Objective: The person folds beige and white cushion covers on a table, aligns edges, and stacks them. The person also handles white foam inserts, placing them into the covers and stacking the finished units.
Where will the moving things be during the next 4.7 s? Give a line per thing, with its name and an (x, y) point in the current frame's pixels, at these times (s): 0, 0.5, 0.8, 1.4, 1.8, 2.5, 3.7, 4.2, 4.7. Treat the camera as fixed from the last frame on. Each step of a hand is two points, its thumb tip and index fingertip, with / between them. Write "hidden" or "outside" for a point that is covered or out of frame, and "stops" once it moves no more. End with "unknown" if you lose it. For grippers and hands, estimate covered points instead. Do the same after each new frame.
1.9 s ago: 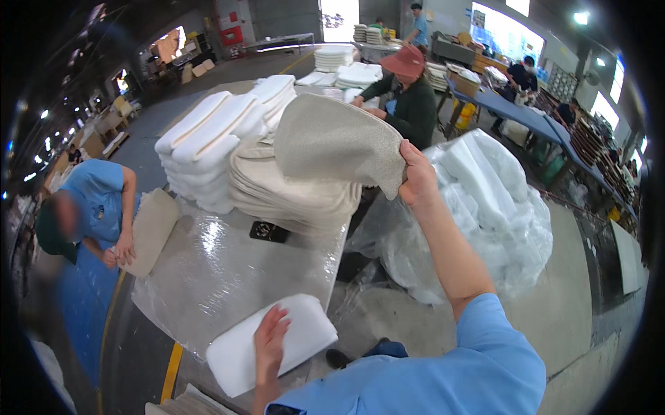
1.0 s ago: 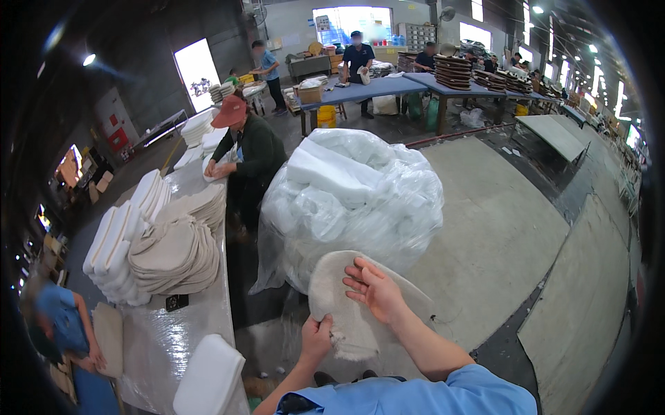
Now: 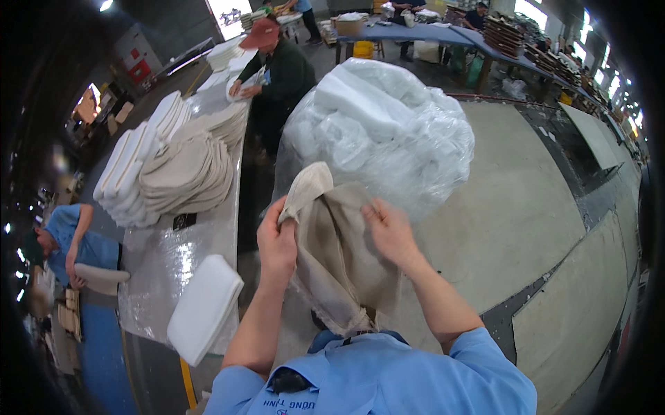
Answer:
beige fabric cushion cover: (338, 249) (328, 251) (322, 245) (369, 269) (354, 263) (322, 248) (332, 287) (339, 293) (301, 264)
white foam insert: (205, 309) (205, 309) (205, 309) (205, 309) (205, 309) (205, 309) (204, 310) (211, 341) (196, 343)
left hand: (293, 214)/(295, 198) (312, 231)/(317, 204) (281, 267)/(279, 253) (357, 305)/(346, 283) (310, 272)/(311, 267) (335, 273)/(330, 266) (176, 330)/(176, 325) (183, 365)/(176, 355) (173, 369)/(166, 359)
right hand: (365, 212)/(364, 208) (335, 212)/(322, 194) (340, 209)/(327, 202) (361, 223)/(351, 215) (381, 232)/(369, 222) (344, 281)/(341, 274) (325, 285)/(332, 277) (331, 293)/(338, 285) (286, 257)/(293, 252)

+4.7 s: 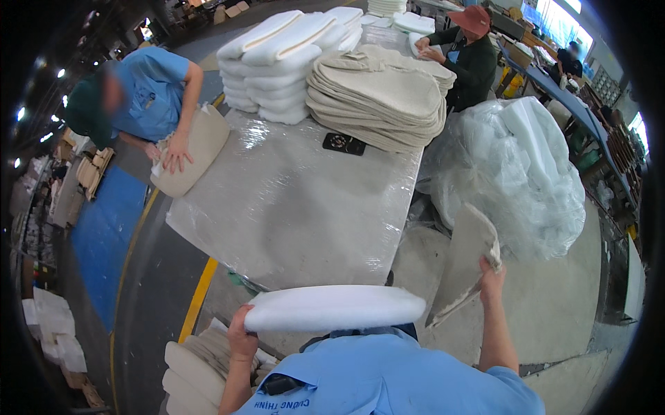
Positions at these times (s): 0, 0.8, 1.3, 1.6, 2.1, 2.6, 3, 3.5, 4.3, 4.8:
beige fabric cushion cover: (464, 261) (362, 225) (362, 225) (362, 225) (363, 221) (429, 218) (463, 224) (486, 262) (448, 233) (477, 310)
white foam insert: (335, 308) (332, 309) (339, 302) (356, 297) stops
left hand: (252, 319)/(252, 306) (258, 323)/(253, 309) (264, 327)/(261, 307) (256, 297)/(255, 278) (337, 226)/(333, 225) (396, 234)/(395, 223) (416, 253)/(422, 238) (414, 229)/(415, 231) (370, 231)/(370, 230) (396, 272)/(403, 271)
right hand: (482, 256)/(483, 252) (406, 280)/(409, 278) (397, 280)/(398, 274) (404, 263)/(408, 258) (418, 243)/(417, 234) (466, 210)/(467, 194) (518, 223)/(526, 213) (537, 269)/(545, 257) (498, 223)/(499, 207) (523, 286)/(508, 266)

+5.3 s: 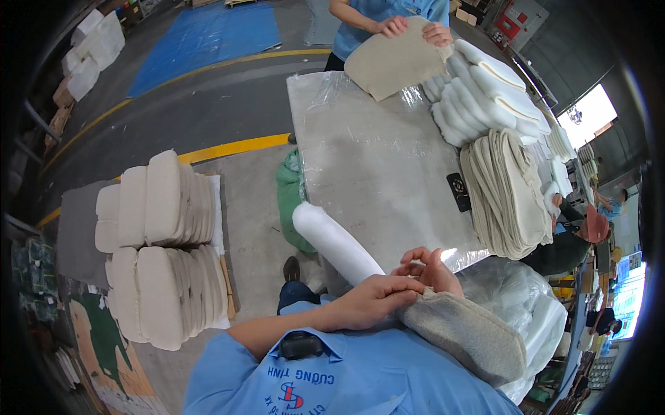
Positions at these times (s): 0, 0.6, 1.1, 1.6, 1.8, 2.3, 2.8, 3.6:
beige fabric cushion cover: (464, 334) (442, 315) (418, 293) (408, 298) (404, 290) (368, 255) (351, 243) (319, 236)
left hand: (412, 297)/(425, 294) (386, 272)/(396, 271) (351, 262)/(368, 264) (336, 260)/(355, 260) (334, 253)/(349, 252) (304, 208)/(314, 212) (302, 197)/(308, 200) (297, 213)/(304, 201)
right hand: (435, 246)/(404, 261) (408, 282)/(400, 293) (372, 262)/(373, 269) (366, 275)/(362, 267) (360, 263)/(354, 259) (321, 209)/(323, 215) (311, 214)/(305, 202) (322, 182)/(318, 184)

